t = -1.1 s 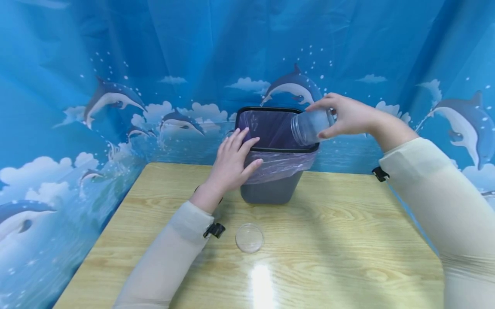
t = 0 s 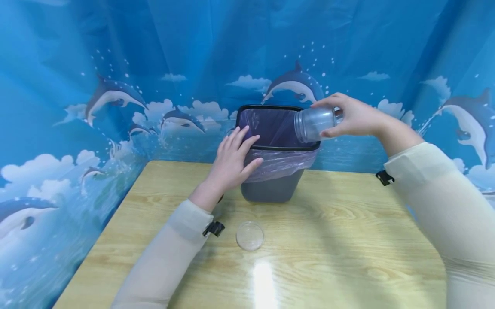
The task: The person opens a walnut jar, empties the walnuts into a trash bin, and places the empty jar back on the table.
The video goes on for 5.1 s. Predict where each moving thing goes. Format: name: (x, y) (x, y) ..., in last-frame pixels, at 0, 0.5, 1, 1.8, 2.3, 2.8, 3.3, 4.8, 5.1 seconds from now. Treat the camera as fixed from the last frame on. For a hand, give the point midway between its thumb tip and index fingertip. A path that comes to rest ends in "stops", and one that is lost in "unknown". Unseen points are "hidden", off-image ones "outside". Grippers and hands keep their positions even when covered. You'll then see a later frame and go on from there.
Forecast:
clear plastic jar: (315, 124) (318, 125) (323, 126) (330, 149) (332, 165) (327, 182) (320, 192) (306, 203) (307, 203)
right hand: (314, 120) (318, 122) (324, 123) (336, 148) (339, 167) (334, 185) (328, 194) (312, 203) (313, 204)

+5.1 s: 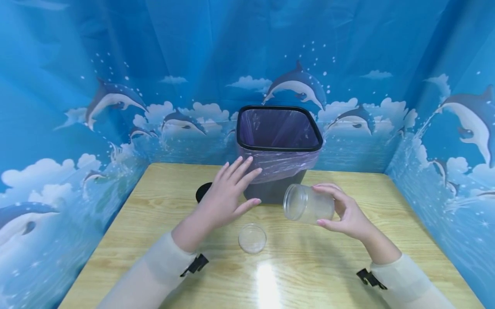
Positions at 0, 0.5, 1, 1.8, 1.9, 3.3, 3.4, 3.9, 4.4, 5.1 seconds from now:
clear plastic jar: (309, 204) (310, 206) (309, 208) (306, 211) (306, 211) (303, 214) (303, 214) (298, 215) (296, 217) (292, 219)
clear round jar lid: (252, 239) (252, 239) (252, 239) (254, 238) (254, 238) (256, 220) (258, 219) (261, 218) (263, 218) (271, 219)
left hand: (260, 184) (258, 204) (258, 222) (258, 236) (257, 237) (258, 219) (259, 217) (265, 215) (270, 213) (276, 215)
right hand: (316, 205) (316, 207) (315, 209) (312, 211) (312, 211) (308, 214) (307, 214) (303, 215) (300, 217) (296, 219)

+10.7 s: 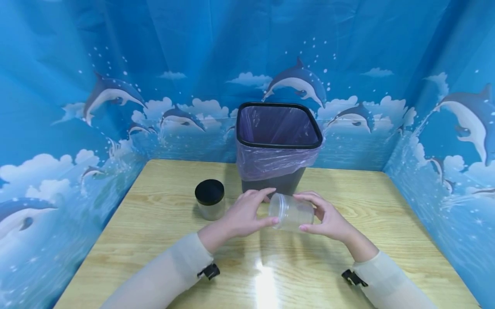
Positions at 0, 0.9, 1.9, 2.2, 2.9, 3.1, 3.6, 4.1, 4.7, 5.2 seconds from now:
left hand: (278, 204) (281, 208) (275, 209) (277, 210) (276, 215) (276, 215) unknown

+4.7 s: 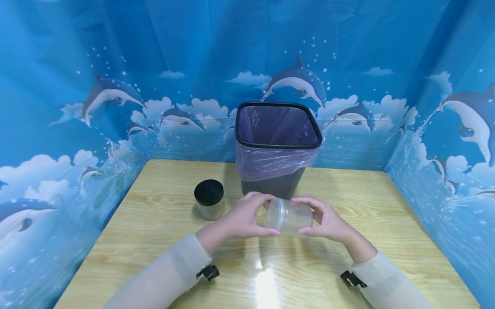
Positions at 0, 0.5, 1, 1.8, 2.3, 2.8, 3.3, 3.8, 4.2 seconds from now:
clear plastic jar: (291, 217) (291, 218) (290, 218) (288, 219) (287, 220) (287, 220) (296, 215) (304, 208) (312, 203)
clear round jar lid: (275, 215) (275, 215) (275, 216) (277, 218) (279, 218) (281, 218) (291, 213) (302, 204) (309, 198)
left hand: (277, 216) (277, 216) (277, 217) (278, 219) (279, 220) (278, 218) (273, 211) (265, 204) (257, 199)
right hand: (296, 216) (296, 217) (293, 218) (288, 221) (288, 223) (290, 222) (298, 217) (310, 208) (318, 202)

